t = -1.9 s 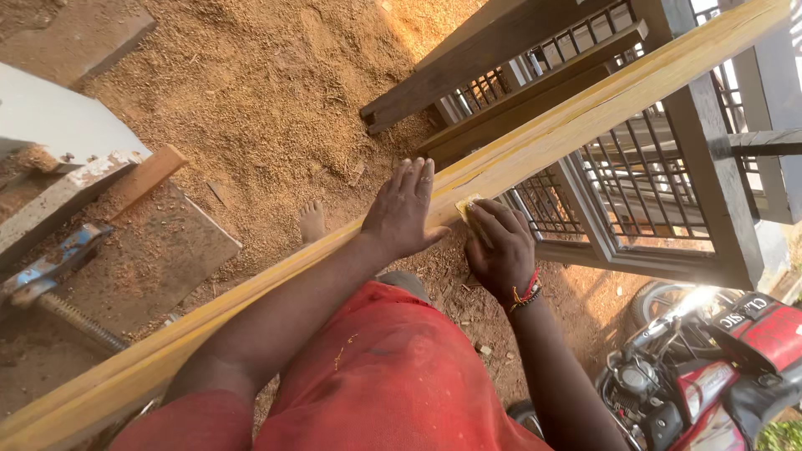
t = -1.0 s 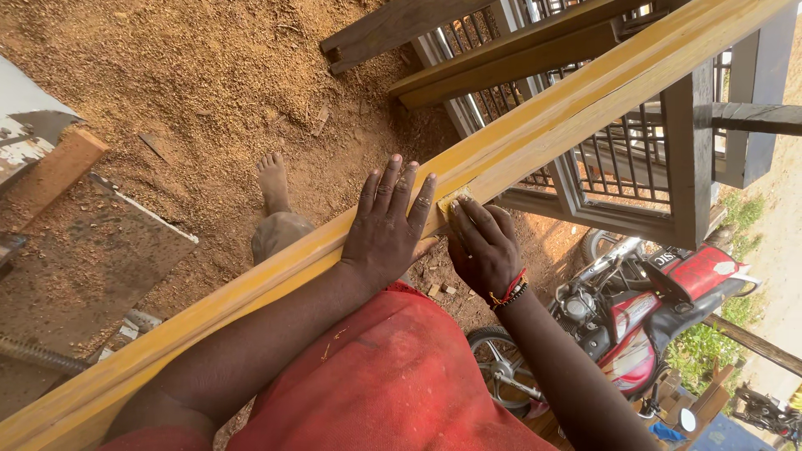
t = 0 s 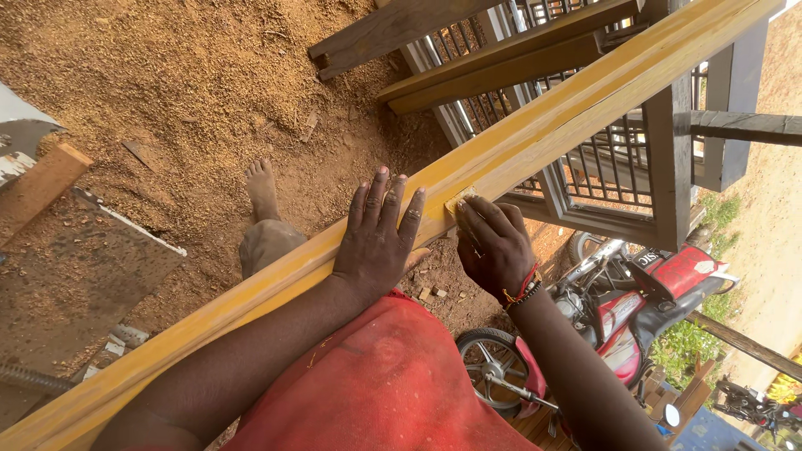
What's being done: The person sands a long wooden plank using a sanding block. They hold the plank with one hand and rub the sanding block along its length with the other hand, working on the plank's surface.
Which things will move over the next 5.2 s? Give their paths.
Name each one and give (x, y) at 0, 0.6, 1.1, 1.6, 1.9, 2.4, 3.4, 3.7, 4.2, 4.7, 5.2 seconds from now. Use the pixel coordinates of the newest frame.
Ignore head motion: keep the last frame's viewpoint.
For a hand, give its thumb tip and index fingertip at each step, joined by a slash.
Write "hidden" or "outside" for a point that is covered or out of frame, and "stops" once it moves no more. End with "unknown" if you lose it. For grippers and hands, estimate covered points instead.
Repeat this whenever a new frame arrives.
long wooden plank: (401, 223) (400, 223) (395, 218) (403, 217) (409, 208) (417, 219) (397, 222) (392, 222) (372, 218) (379, 228) (397, 207)
small flat scraper with yellow putty: (462, 205) (471, 214) (444, 222) (441, 265) (446, 270) (469, 227) (460, 202) (469, 208) (436, 223) (418, 275) (435, 282)
left hand: (425, 253)/(418, 187) (427, 253)/(417, 188) (403, 225)/(410, 188) (412, 240)/(416, 205) (439, 220)/(441, 182) (413, 212)/(422, 172) (395, 234)/(399, 204) (393, 233)/(398, 201) (374, 230)/(389, 196) (374, 225)/(387, 201) (421, 180)/(442, 164)
right hand: (463, 233)/(459, 208) (480, 221)/(471, 206) (439, 224)/(442, 216) (451, 277)/(443, 266) (451, 280)/(448, 266) (467, 249)/(473, 225) (463, 222)/(460, 201) (473, 214)/(472, 208) (434, 227)/(438, 223) (423, 284)/(423, 273) (439, 293)/(439, 280)

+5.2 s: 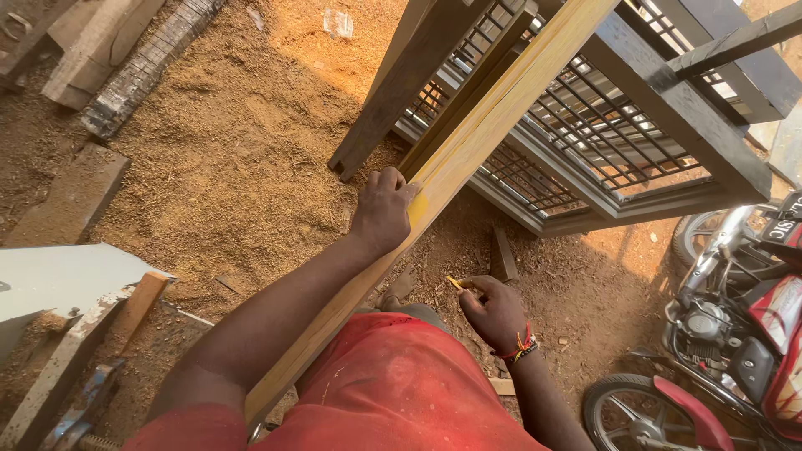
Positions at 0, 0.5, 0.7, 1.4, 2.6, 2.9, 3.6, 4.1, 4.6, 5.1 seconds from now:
long wooden plank: (395, 232) (394, 233) (392, 238) (393, 241) (381, 237) (378, 241) (365, 232) (370, 226) (385, 228) (425, 204)
small flat scraper with yellow putty: (459, 286) (479, 283) (480, 283) (475, 279) (433, 227) (418, 223) (410, 218) (437, 176) (427, 277) (475, 281)
left hand: (402, 203)/(416, 185) (391, 212)/(405, 203) (383, 224)/(391, 224) (392, 244)/(394, 211) (389, 249)/(373, 218) (390, 249)/(374, 218) (382, 244)/(368, 215) (374, 248)/(369, 214) (395, 251)/(384, 217) (447, 183)/(425, 150)
right hand: (463, 293)/(464, 283) (481, 291)/(481, 279) (482, 291)/(482, 277) (477, 289)/(477, 275) (436, 240)/(431, 219) (427, 238)/(417, 219) (407, 224)/(413, 215) (437, 178)/(443, 176) (432, 278)/(434, 275) (483, 287)/(482, 281)

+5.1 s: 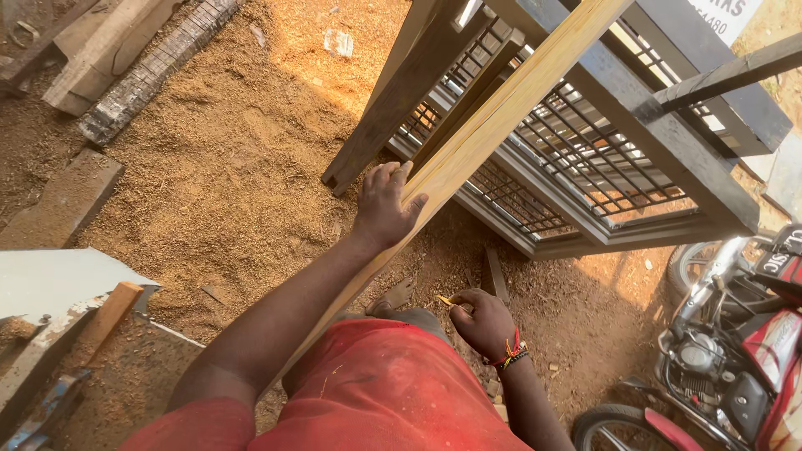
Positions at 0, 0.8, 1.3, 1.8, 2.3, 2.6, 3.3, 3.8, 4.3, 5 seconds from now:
long wooden plank: (401, 219) (391, 241) (390, 240) (397, 235) (392, 234) (395, 235) (397, 236) (394, 236) (397, 237) (402, 229)
small flat scraper with yellow putty: (447, 302) (453, 204) (433, 187) (446, 188) (436, 188) (445, 176) (457, 180) (469, 168) (483, 154) (505, 124)
left hand: (424, 199)/(405, 164) (424, 239)/(397, 168) (428, 233)/(400, 169) (432, 234)/(403, 167) (429, 237)/(408, 161) (431, 238)/(408, 163) (432, 238)/(397, 171) (430, 240)/(396, 176) stops
right hand: (454, 308)/(455, 302) (469, 200)/(451, 190) (440, 202)/(432, 180) (452, 202)/(443, 185) (444, 205)/(436, 185) (455, 193)/(448, 174) (462, 192)/(456, 176) (476, 175)/(470, 161) (491, 169)/(485, 150) (511, 144)/(506, 129)

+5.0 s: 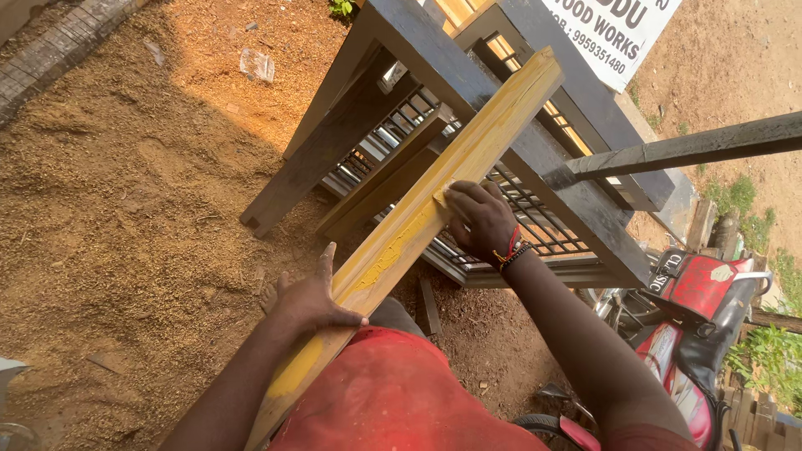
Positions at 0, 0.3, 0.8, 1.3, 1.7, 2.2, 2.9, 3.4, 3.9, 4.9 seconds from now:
long wooden plank: (336, 311) (339, 307) (332, 318) (335, 319) (330, 331) (324, 340) (322, 313) (326, 287) (329, 281) (350, 288)
small flat scraper with yellow putty: (446, 198) (452, 188) (476, 187) (450, 200) (424, 236) (392, 278) (419, 294) (441, 292) (448, 288) (447, 302)
left hand: (364, 328)/(326, 243) (365, 327)/(326, 241) (365, 330)/(328, 243) (373, 329)/(335, 239) (378, 328)/(345, 243) (319, 258)/(301, 226) (347, 241)/(359, 229) (385, 209)/(396, 200) (370, 213)/(376, 213) (372, 235)/(378, 235)
right hand: (453, 221)/(448, 203) (465, 208)/(457, 191) (483, 191)/(478, 184) (451, 206)/(453, 196) (425, 244)/(429, 233) (395, 284)/(398, 275) (429, 290)/(415, 291) (452, 289)/(435, 288) (460, 288)/(442, 287) (462, 306)/(443, 300)

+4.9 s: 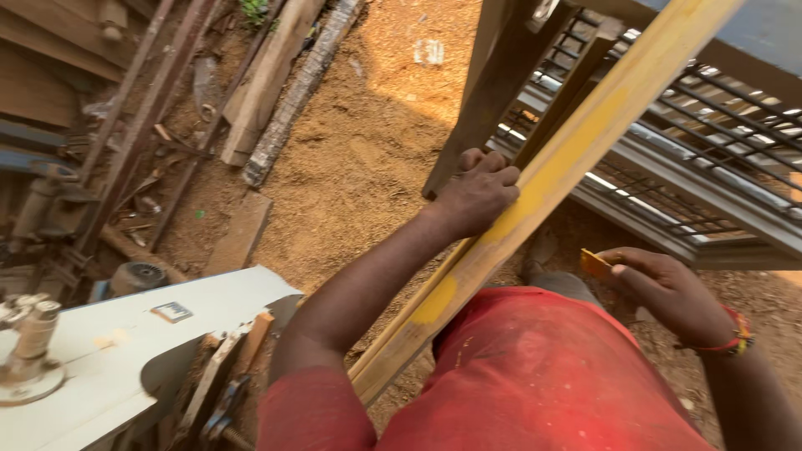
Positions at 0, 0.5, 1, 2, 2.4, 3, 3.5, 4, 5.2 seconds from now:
long wooden plank: (482, 251) (485, 251) (453, 289) (473, 254) (470, 259) (472, 264) (480, 273) (485, 290) (492, 296)
small flat scraper with yellow putty: (598, 267) (578, 269) (591, 265) (649, 163) (682, 83) (654, 106) (614, 205) (635, 92) (569, 184)
left hand: (500, 199)/(507, 199) (486, 219)/(490, 225) (477, 242)/(496, 240) (538, 233)/(581, 204) (518, 258)/(530, 222) (498, 245)/(502, 205) (466, 239)/(458, 204) (441, 283)/(427, 252) (447, 297)/(432, 274)
right hand: (617, 271)/(594, 265) (600, 272)/(577, 267) (609, 249)/(579, 250) (681, 159)/(649, 144) (673, 110)/(682, 75) (635, 138)/(653, 100) (599, 219)/(614, 194) (638, 91)/(641, 91) (565, 187)/(572, 180)

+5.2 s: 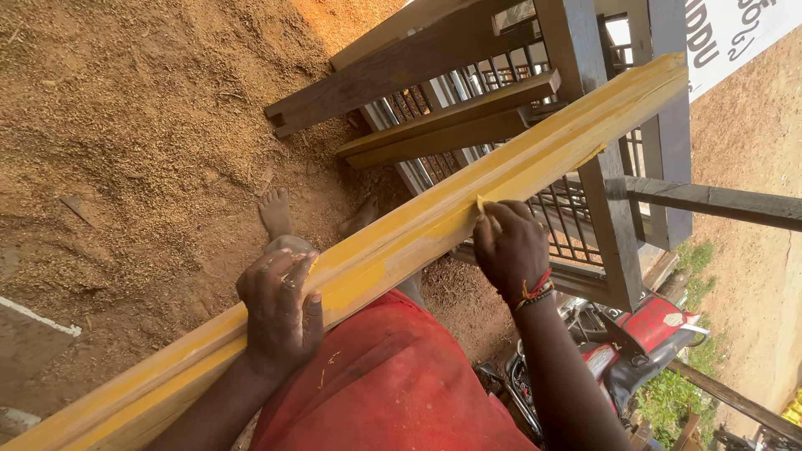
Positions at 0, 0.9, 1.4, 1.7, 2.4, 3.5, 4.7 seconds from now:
long wooden plank: (338, 282) (337, 284) (333, 279) (343, 258) (374, 240) stops
small flat scraper with yellow putty: (485, 210) (401, 280) (403, 280) (447, 238) (482, 162) (503, 165) (410, 215)
left hand: (316, 291)/(309, 254) (315, 287)/(306, 253) (323, 283)/(310, 268) (422, 288)/(406, 252) (478, 176)/(467, 158) (509, 163)/(495, 162) (416, 218)/(402, 204)
right hand: (484, 213)/(485, 206) (407, 284)/(409, 274) (428, 282)/(417, 278) (472, 236)/(451, 218) (482, 260)/(465, 266) (421, 349)/(413, 350) (427, 310)/(422, 307)

